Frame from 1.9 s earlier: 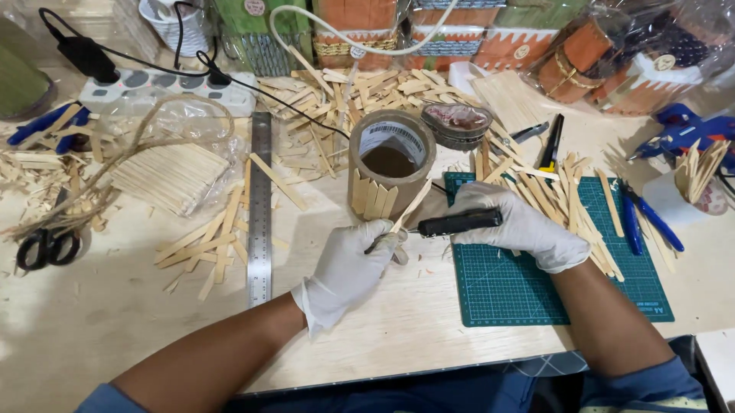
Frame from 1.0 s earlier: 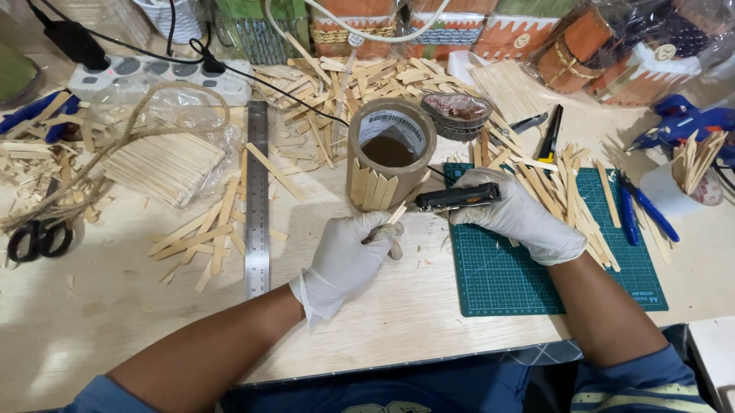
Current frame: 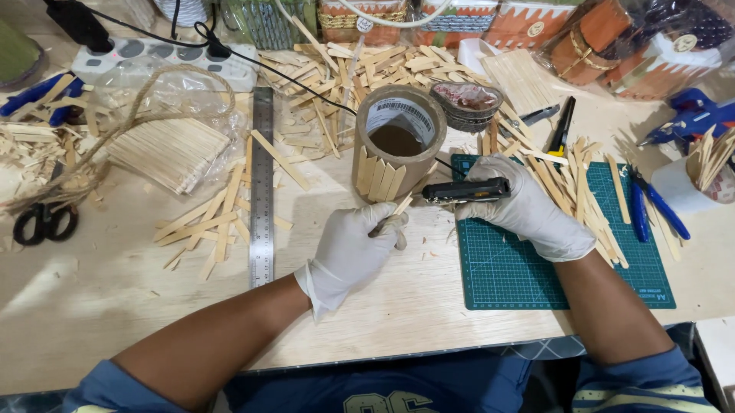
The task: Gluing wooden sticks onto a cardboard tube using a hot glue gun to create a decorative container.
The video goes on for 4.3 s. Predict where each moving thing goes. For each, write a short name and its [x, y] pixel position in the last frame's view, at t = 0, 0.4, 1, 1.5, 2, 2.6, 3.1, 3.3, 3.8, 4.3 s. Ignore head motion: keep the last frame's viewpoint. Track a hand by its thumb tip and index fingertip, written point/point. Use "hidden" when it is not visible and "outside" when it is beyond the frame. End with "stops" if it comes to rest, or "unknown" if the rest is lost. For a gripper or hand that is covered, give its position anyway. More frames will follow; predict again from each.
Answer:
black hot glue gun: [471, 189] [470, 190] [471, 190] [470, 198] [465, 211] [463, 217] [500, 185] [534, 138] [495, 77] [486, 89]
pointed wooden craft stick: [411, 195] [411, 195] [412, 195] [411, 195] [413, 191] [412, 190] [417, 200] [429, 209] [431, 209] [426, 203]
left hand: [404, 225]/[408, 220] [401, 225]/[405, 221] [402, 225]/[405, 220] [401, 226]/[405, 218] [399, 224]/[401, 217] [398, 223]/[400, 216] [400, 230]/[406, 237] [403, 242]/[412, 242] [404, 240]/[414, 235] [396, 235]/[409, 235]
right hand: [455, 217]/[467, 194] [452, 217]/[467, 191] [452, 215]/[469, 188] [450, 216]/[475, 193] [462, 198]/[469, 190] [487, 184]/[479, 186] [464, 202]/[471, 179] [490, 145]/[499, 139] [486, 80]/[496, 85] [503, 79]/[541, 60]

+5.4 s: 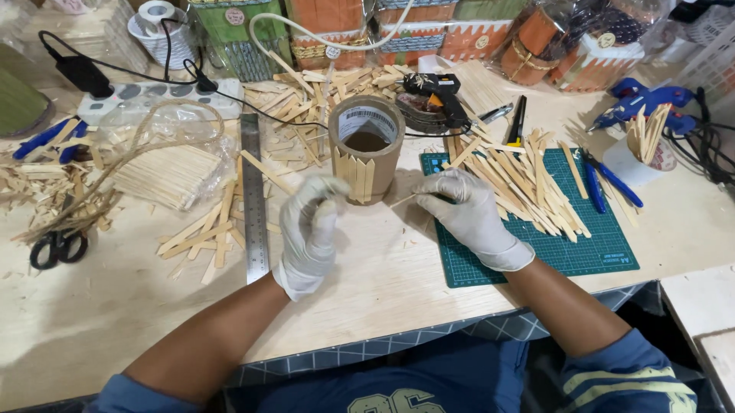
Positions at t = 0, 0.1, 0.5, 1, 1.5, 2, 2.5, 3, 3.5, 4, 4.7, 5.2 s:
pointed wooden craft stick: [410, 198] [401, 197] [383, 180] [386, 176] [387, 176] [388, 176] [387, 176] [382, 176] stops
left hand: [334, 198]/[349, 191] [339, 190]/[315, 154] [400, 211]/[330, 128] [386, 197]/[344, 134] [381, 198]/[349, 143] [379, 198]/[350, 149] [381, 195]/[350, 148] [379, 198]/[350, 150] [370, 195]/[346, 146] [372, 198]/[345, 144] [376, 195]/[349, 143] [383, 199]/[350, 140]
right hand: [417, 195]/[416, 194] [410, 199]/[411, 195] [382, 209]/[383, 202] [380, 205]/[382, 198] [377, 208]/[379, 202] [381, 204]/[382, 198] [383, 199]/[384, 193] [380, 174]/[394, 165] stops

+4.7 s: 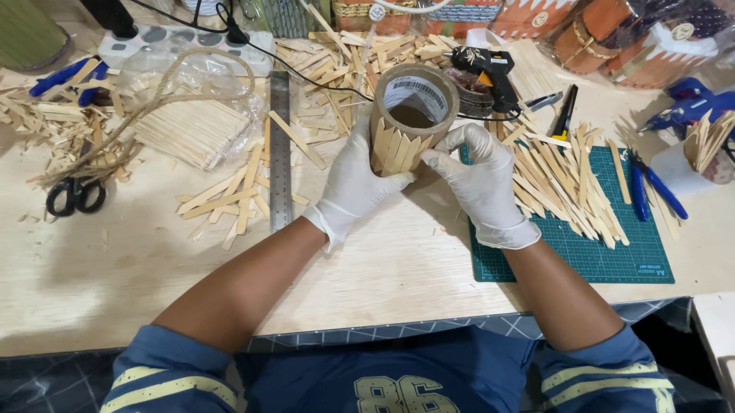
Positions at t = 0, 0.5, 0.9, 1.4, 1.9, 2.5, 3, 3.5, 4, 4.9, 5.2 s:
black hot glue gun: [493, 68] [493, 68] [493, 68] [493, 68] [493, 68] [493, 68] [493, 68] [493, 68] [490, 68] [553, 64] [563, 105]
pointed wooden craft stick: hidden hidden hidden hidden hidden [606, 169] [544, 227] [493, 213] [477, 194] [469, 186] [446, 168]
left hand: [414, 176]/[392, 117] [422, 181]/[392, 114] [421, 179]/[393, 117] [432, 177]/[399, 114] [418, 178]/[392, 120] [429, 178]/[393, 109] [447, 234]/[449, 212] [456, 237]/[451, 243] [444, 223]/[445, 218] [437, 219]/[440, 213] [424, 205]/[422, 210]
right hand: [418, 150]/[435, 147] [420, 151]/[436, 150] [476, 125]/[469, 142] [642, 131]/[632, 145] [604, 202]/[610, 189] [632, 191]/[638, 178] [586, 219]/[601, 200] [533, 187]/[542, 178] [501, 74]/[519, 85] [521, 107]/[531, 89] [504, 134]/[510, 113]

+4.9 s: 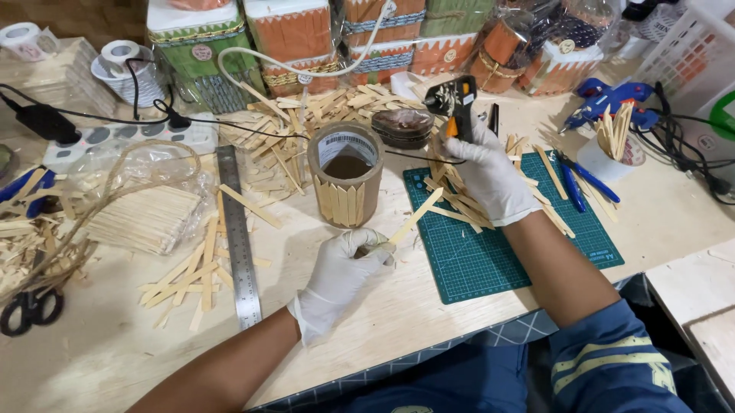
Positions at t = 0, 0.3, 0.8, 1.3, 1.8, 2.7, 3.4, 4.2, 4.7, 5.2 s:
black hot glue gun: [457, 101] [477, 132] [441, 181] [432, 186] [431, 185] [431, 185] [428, 185] [425, 187] [421, 196] [422, 198]
pointed wooden craft stick: [416, 217] [392, 205] [384, 206] [381, 206] [381, 206] [381, 206] [379, 208] stops
left hand: [395, 254]/[396, 248] [380, 243]/[378, 248] [373, 244]/[373, 252] [374, 242]/[373, 249] [373, 243]/[371, 248] [374, 246]/[372, 247] [372, 245]/[369, 246] stops
right hand: [441, 140]/[447, 124] [436, 165]/[437, 145] [422, 208]/[417, 190] [416, 207]/[414, 186] [417, 209]/[416, 189] [415, 204]/[419, 188] [414, 205]/[422, 190] [420, 202]/[427, 185] [423, 178]/[427, 181] [426, 182]/[430, 175]

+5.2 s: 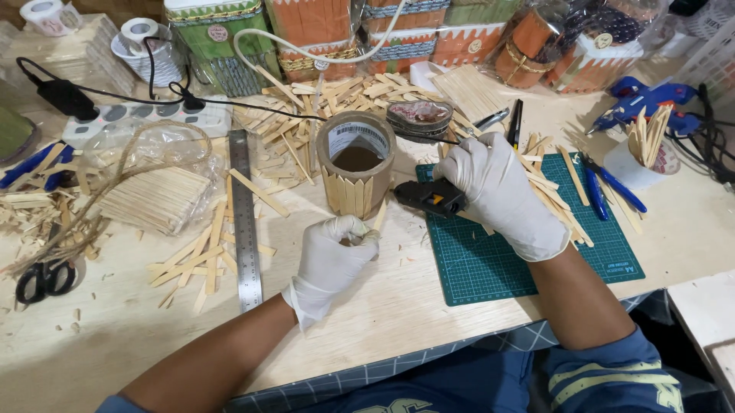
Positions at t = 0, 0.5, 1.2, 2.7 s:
black hot glue gun: [434, 197] [468, 150] [453, 105] [437, 114]
pointed wooden craft stick: [384, 206] [390, 214] [401, 196] [413, 209]
left hand: [376, 241]/[371, 242] [373, 248]/[370, 250] [388, 236]/[382, 248] [395, 240]/[397, 247]
right hand: [440, 180]/[445, 173] [430, 169]/[443, 166] [439, 119]/[459, 119] [392, 231]/[392, 220]

